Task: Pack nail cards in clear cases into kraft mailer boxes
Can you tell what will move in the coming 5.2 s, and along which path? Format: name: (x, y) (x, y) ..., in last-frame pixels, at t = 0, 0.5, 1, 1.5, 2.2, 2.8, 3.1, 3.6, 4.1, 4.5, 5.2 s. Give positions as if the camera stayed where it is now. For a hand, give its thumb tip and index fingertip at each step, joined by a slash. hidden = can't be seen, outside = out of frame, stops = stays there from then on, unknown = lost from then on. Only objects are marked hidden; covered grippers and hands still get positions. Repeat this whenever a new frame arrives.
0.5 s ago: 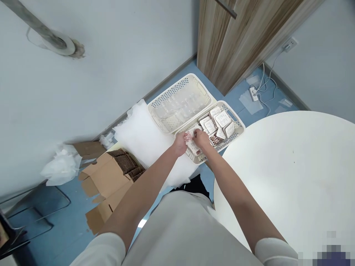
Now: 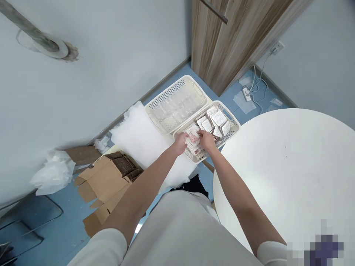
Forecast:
pink nail card: (194, 137) (198, 137) (199, 145) (211, 212) outside (280, 258) (269, 241) (239, 186) (228, 166) (231, 164) (233, 163)
left hand: (189, 137)/(190, 135) (191, 136)/(191, 136) (194, 144)/(192, 145) (205, 208)/(201, 202) outside (279, 260)/(271, 252) (268, 240)/(264, 235) (234, 192)/(235, 178) (224, 173)/(225, 159) (225, 171)/(227, 157) (224, 185)/(225, 170)
right hand: (202, 138)/(198, 134) (206, 132)/(204, 130) (211, 142)/(207, 137) (225, 222)/(225, 205) outside outside/(290, 251) (268, 252)/(281, 235) (237, 195)/(246, 182) (226, 174)/(237, 165) (229, 171)/(238, 163) (235, 189)/(243, 180)

